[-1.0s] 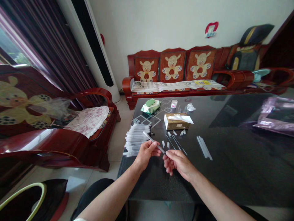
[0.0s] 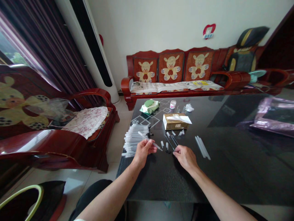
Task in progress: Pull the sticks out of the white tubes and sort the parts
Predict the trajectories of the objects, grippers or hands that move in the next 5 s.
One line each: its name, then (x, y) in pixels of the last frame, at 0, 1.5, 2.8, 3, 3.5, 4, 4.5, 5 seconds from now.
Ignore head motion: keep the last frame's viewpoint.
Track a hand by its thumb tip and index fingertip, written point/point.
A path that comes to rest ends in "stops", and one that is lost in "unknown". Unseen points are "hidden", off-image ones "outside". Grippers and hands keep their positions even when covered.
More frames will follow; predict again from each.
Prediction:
translucent white pen tube: (150, 141) (158, 146) (168, 156) (169, 158) (176, 152) (197, 148) stops
left hand: (152, 141)/(154, 143) (161, 147)/(162, 146) (152, 138)/(154, 141) (148, 136)/(150, 138) (155, 143)/(157, 143) (158, 146)/(158, 147) (158, 146)/(160, 147) (164, 151)/(165, 154)
right hand: (175, 152)/(176, 154) (172, 149)/(173, 156) (164, 156)/(165, 161) (166, 156)/(167, 163) (173, 149)/(173, 155) (194, 143)/(196, 146) (182, 144)/(183, 147) (166, 158)/(166, 164)

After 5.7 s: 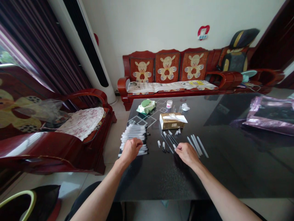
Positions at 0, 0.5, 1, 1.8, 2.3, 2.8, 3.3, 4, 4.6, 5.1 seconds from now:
translucent white pen tube: hidden hidden (135, 154) (143, 158) (155, 140) (150, 144) (144, 140) (147, 143) (150, 145) (131, 132)
left hand: (141, 145)/(143, 146) (141, 147)/(142, 148) (141, 152)/(144, 152) (154, 158)/(155, 157) (150, 144)/(151, 149) (150, 142)/(153, 144) (146, 138)/(148, 140) (148, 139)/(150, 142) (151, 142)/(153, 145) (135, 131)/(137, 133)
right hand: (176, 148)/(178, 152) (169, 146)/(169, 149) (168, 145)/(169, 149) (159, 156)/(161, 163) (169, 145)/(167, 151) (164, 149)/(161, 157) (163, 155)/(164, 157) (184, 145)/(186, 148) (164, 150)/(162, 157) (179, 147)/(181, 154)

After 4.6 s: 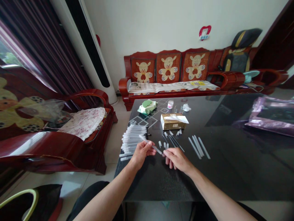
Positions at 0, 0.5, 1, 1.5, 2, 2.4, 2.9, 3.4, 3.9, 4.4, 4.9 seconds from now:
translucent white pen tube: (151, 145) (132, 132) (154, 147) (164, 159) (164, 157) (166, 161) (164, 158) (166, 158) (192, 147) stops
left hand: (152, 142)/(154, 145) (136, 132)/(138, 133) (156, 145)/(158, 148) (154, 144)/(157, 143) (156, 145)/(158, 148) (156, 145)/(158, 148) (155, 145)/(157, 147) (148, 139)/(149, 140) (154, 146)/(155, 146) (154, 146)/(156, 147) (161, 152)/(161, 153)
right hand: (165, 151)/(163, 157) (180, 148)/(183, 155) (170, 148)/(171, 155) (163, 154)/(158, 163) (160, 153)/(162, 163) (162, 153)/(158, 164) (160, 154)/(158, 162) (161, 155)/(163, 161) (189, 144)/(191, 147) (188, 142)/(190, 144) (163, 157)/(164, 161)

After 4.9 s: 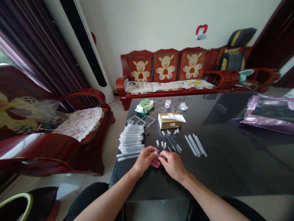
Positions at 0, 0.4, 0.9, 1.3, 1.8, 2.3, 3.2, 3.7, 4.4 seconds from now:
translucent white pen tube: (130, 157) (130, 157) (130, 157) (129, 159) (144, 159) (147, 146) stops
left hand: (158, 151)/(158, 152) (141, 140)/(143, 140) (140, 146)/(142, 147) (142, 156)/(142, 155) (157, 159)/(158, 159) (151, 144)/(154, 145) stops
right hand: (160, 156)/(161, 160) (174, 145)/(175, 148) (170, 142)/(172, 145) (171, 145)/(171, 148) (158, 156)/(160, 163) (163, 149)/(161, 153) (163, 149)/(160, 156) (162, 150)/(161, 157) (162, 151)/(160, 159)

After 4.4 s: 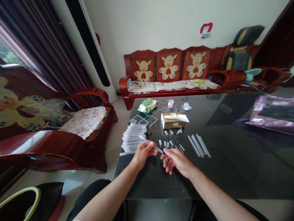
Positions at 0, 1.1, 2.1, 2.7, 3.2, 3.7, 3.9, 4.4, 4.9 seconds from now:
translucent white pen tube: (152, 144) (150, 145) (143, 137) (154, 145) (161, 154) (163, 156) (164, 154) (165, 159) (165, 153)
thin dark ink stick: hidden hidden (171, 153) (173, 145) hidden hidden hidden hidden hidden
left hand: (153, 143)/(156, 145) (152, 141)/(154, 144) (145, 136)/(147, 138) (156, 144)/(157, 146) (152, 141)/(156, 142) (155, 142)/(158, 147) (155, 142)/(158, 146) (156, 144)/(160, 148) (154, 141)/(157, 145)
right hand: (165, 151)/(163, 159) (175, 148)/(176, 152) (171, 154)/(172, 159) (173, 145)/(174, 152) (163, 153)/(160, 162) (160, 151)/(161, 161) (161, 152)/(162, 158) (162, 152)/(160, 162) (160, 151)/(162, 156)

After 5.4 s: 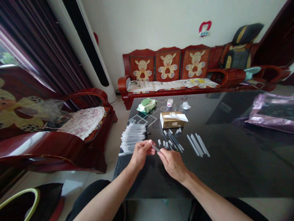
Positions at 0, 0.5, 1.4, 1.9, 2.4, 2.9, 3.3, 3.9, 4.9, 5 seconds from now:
translucent white pen tube: (163, 155) (179, 147) (191, 145) stops
translucent white pen tube: hidden hidden hidden hidden hidden hidden (131, 153) (140, 156) (148, 144) (148, 143)
left hand: (150, 139)/(153, 144) (153, 143)/(155, 145) (161, 150)/(163, 150) (156, 147)/(158, 146) (143, 138)/(144, 136) (139, 141)/(142, 141) (139, 149)/(140, 149) (149, 153)/(151, 152) (149, 140)/(152, 143) (149, 140)/(152, 143)
right hand: (159, 153)/(161, 160) (176, 144)/(177, 147) (160, 156)/(161, 159) (171, 143)/(171, 146) (171, 143)/(171, 143) (169, 145)/(171, 147) (170, 144)/(172, 147) (158, 159)/(157, 157) (159, 152)/(159, 156) (161, 149)/(158, 156)

